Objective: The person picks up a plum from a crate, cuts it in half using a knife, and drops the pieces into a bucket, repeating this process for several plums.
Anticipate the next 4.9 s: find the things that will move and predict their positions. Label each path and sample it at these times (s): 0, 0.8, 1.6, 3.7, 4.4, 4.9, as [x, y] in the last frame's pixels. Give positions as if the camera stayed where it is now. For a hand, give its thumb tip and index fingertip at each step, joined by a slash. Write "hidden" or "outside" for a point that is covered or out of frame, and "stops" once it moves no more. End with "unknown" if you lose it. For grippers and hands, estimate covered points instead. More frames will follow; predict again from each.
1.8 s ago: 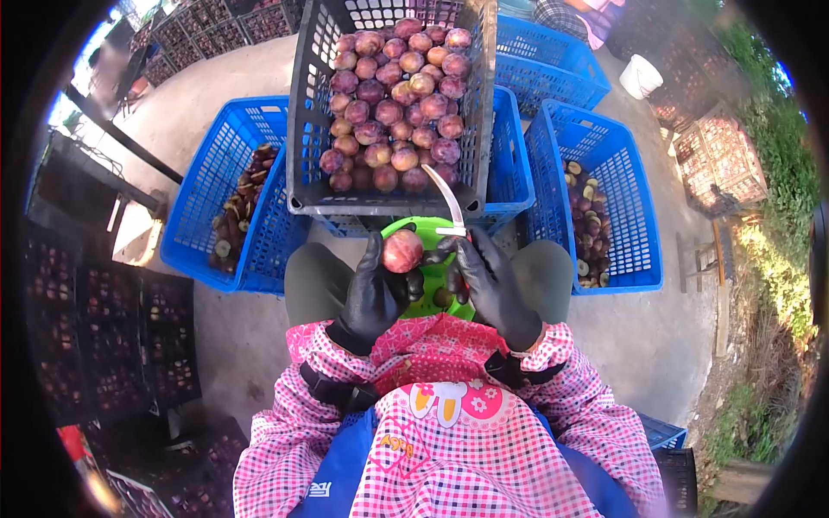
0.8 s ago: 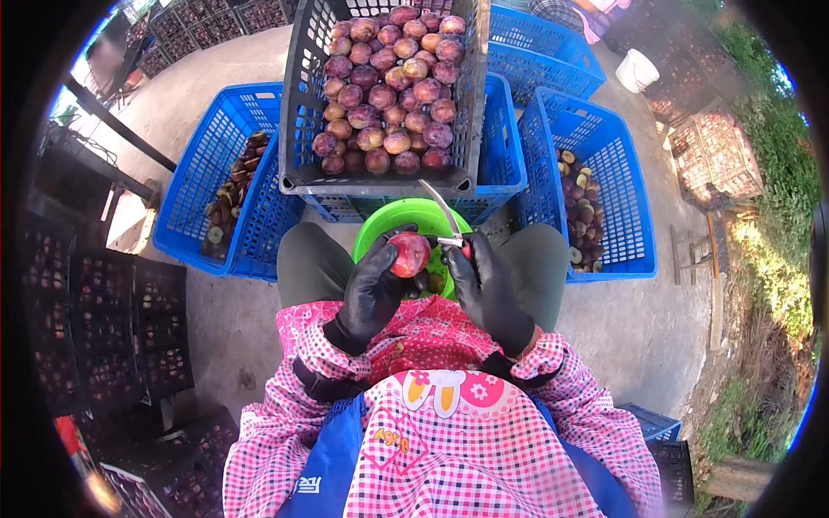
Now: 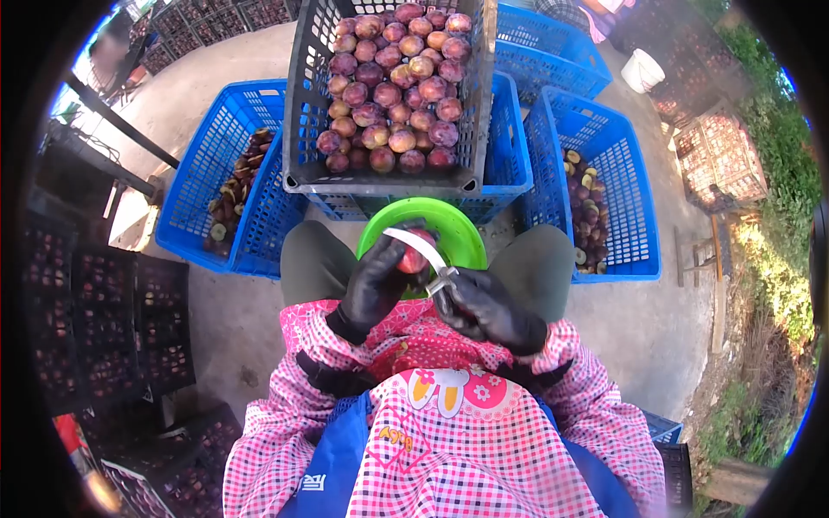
curved knife with red handle: [437, 267] [431, 259] [432, 260] [626, 172] [579, 171] [437, 230]
red plum: [413, 251] [424, 247] [422, 247] [267, 207] hidden hidden
purple-red plum: [329, 141] [329, 141] [329, 141] [329, 141] [369, 193] [407, 242]
left hand: [398, 244]/[419, 225] [413, 254]/[419, 223] [421, 253]/[422, 229] [257, 200]/[274, 192] [348, 139]/[344, 130] [378, 223]/[415, 225]
right hand: [444, 266]/[437, 284] [431, 281]/[441, 274] [431, 286]/[437, 278] [605, 188]/[598, 190] [565, 184]/[563, 184] [440, 254]/[449, 250]

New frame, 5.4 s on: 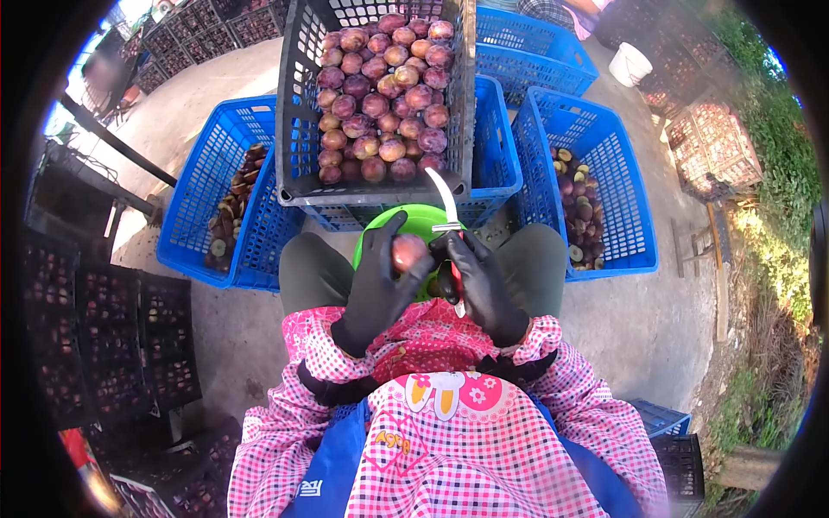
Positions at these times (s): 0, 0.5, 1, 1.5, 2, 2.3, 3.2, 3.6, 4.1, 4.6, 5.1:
curved knife with red handle: [452, 223] [431, 238] [420, 243] [437, 249] [419, 257] [420, 257] [423, 264] [423, 256] [439, 227] [401, 312] [441, 238]
purple-red plum: [408, 254] [401, 247] [406, 249] [399, 239] [403, 239] [412, 243] [416, 249] [414, 248] [426, 252] [421, 253] [416, 253]
left hand: [408, 244]/[407, 222] [369, 231]/[415, 240] [380, 238]/[424, 236] [376, 234]/[400, 218] [390, 240]/[403, 216] [394, 240]/[417, 223] [403, 246]/[413, 233] [420, 261]/[408, 234] [408, 251]/[423, 246] [415, 302]/[430, 297] [425, 276]/[419, 235]
right hand: [451, 237]/[433, 246] [430, 263]/[437, 261] [421, 263]/[434, 255] [431, 275]/[440, 270] [424, 282]/[433, 277] [418, 280]/[431, 274] [421, 286]/[432, 277] [421, 284]/[430, 282] [409, 271]/[433, 234] [417, 305]/[425, 281] [440, 243]/[436, 235]

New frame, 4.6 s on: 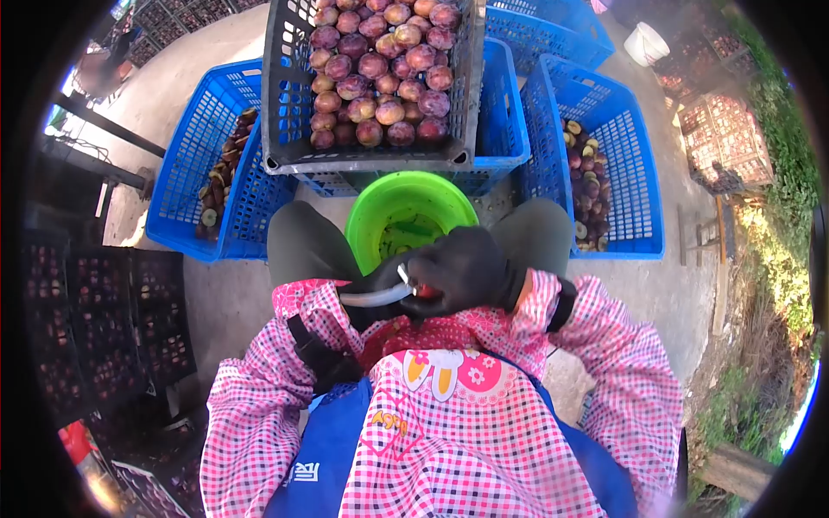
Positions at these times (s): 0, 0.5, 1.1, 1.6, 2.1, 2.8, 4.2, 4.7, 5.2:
curved knife with red handle: [392, 294] [439, 213] [660, 159] [595, 155] [448, 162] [401, 228] [408, 244] [418, 238] [415, 232]
purple-red plum: [416, 229] [410, 230] [621, 162] hidden hidden hidden hidden hidden hidden
red and yellow plum: [390, 111] [390, 111] [390, 111] [387, 132] [384, 165] [387, 235] [399, 228] [406, 219] [405, 218]
left hand: [409, 281]/[425, 275] [420, 252]/[415, 207] [267, 129]/[256, 117] [398, 116]/[398, 103] [348, 149]/[393, 147] [396, 260]/[389, 210] [390, 235]/[404, 199] [392, 224]/[405, 196] [409, 239]/[393, 197]
right hand: [410, 287]/[420, 261] [438, 219]/[434, 209] [623, 162]/[640, 158] [585, 170]/[590, 160] [450, 193]/[452, 181] [407, 257]/[426, 243] [410, 271]/[416, 246] [415, 268]/[424, 248] [413, 264]/[421, 259]

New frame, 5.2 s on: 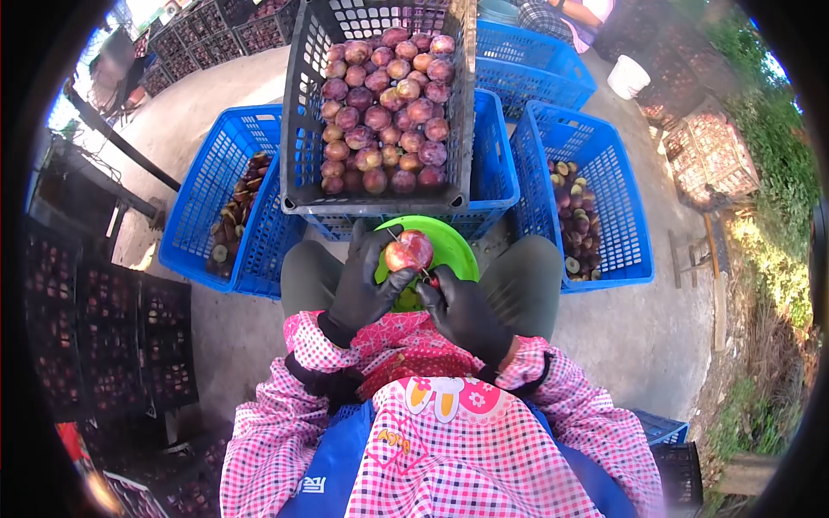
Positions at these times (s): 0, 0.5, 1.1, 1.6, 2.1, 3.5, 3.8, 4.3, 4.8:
curved knife with red handle: [418, 265] [469, 242] [433, 265] [462, 214] [419, 262] [521, 180] [438, 236] [427, 268] [418, 265]
red and yellow plum: [409, 253] [409, 246] [430, 288] [425, 262] [407, 301] hidden hidden hidden hidden
large red plum: hidden hidden hidden hidden hidden [400, 156] [406, 244] [410, 277] [413, 282]
left hand: [414, 270]/[400, 234] [388, 246]/[416, 235] [413, 270]/[439, 284] [389, 244]/[429, 263] [414, 296]/[422, 276] [388, 136]/[402, 136] [376, 232]/[409, 216] [392, 271]/[420, 258] [416, 283]/[424, 261]
right hand: [417, 292]/[424, 290] [430, 286]/[456, 252] [409, 302]/[437, 256] [467, 229]/[441, 226] [416, 293]/[423, 263] [518, 200]/[510, 190] [441, 266]/[441, 256] [431, 297]/[444, 294] [439, 287]/[450, 285]

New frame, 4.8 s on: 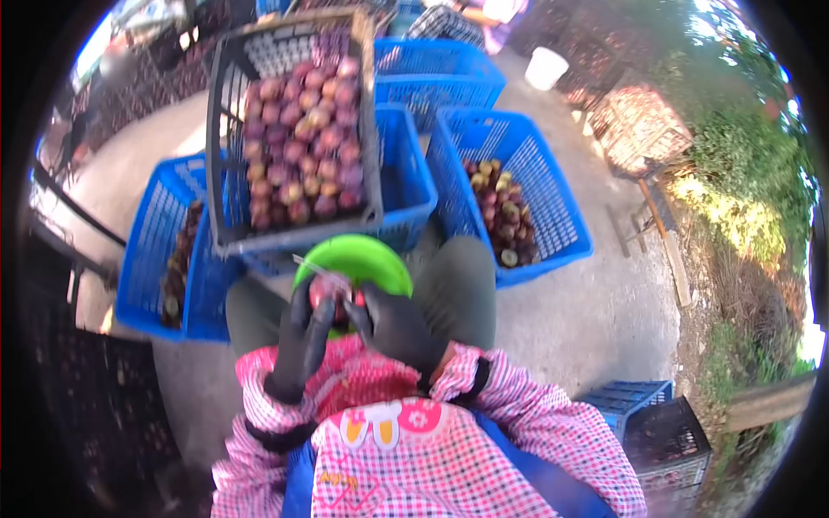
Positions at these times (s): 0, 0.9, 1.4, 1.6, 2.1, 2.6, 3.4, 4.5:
curved knife with red handle: [334, 280] [339, 293] [341, 292] [343, 296] [347, 290] [342, 285] [360, 264] [378, 197]
large red plum: [330, 295] [319, 276] [323, 278] [329, 279] [331, 274] [330, 275] [351, 296] [351, 307]
left hand: [331, 295]/[339, 275] [305, 281]/[319, 259] [311, 283]/[321, 258] [306, 271]/[340, 261] [328, 281]/[326, 256] [340, 290]/[322, 259] [320, 283]/[345, 274] [342, 277]/[374, 313]
right hand: [357, 297]/[369, 293] [343, 315]/[350, 306] [340, 315]/[347, 308] [342, 316]/[348, 305] [346, 312]/[350, 303] [346, 311]/[353, 314] [335, 310]/[353, 279] [366, 234]/[359, 239]

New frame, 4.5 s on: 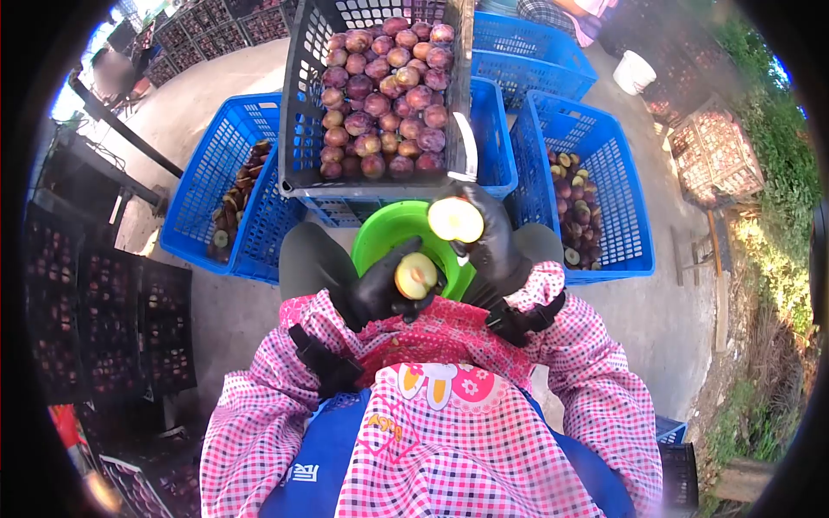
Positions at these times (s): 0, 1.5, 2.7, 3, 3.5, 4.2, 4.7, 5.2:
curved knife with red handle: [469, 168] [570, 173] [416, 239] [416, 239] [458, 216] [415, 252] stops
purple and yellow plum: [373, 166] hidden [404, 248] [404, 253] [418, 238] [405, 239] stops
left hand: [413, 242]/[438, 285] [383, 166]/[380, 157] [372, 230]/[413, 240] [384, 231]/[410, 241] [419, 246]/[421, 225] [404, 250]/[400, 226] [405, 247]/[399, 220] [396, 235]/[405, 223]
right hand: [450, 204]/[440, 207] [565, 193]/[570, 180] [418, 265]/[427, 261] [429, 264]/[430, 270] [448, 232]/[435, 235] [420, 275]/[432, 274] [414, 277]/[425, 278] [415, 274]/[426, 271]

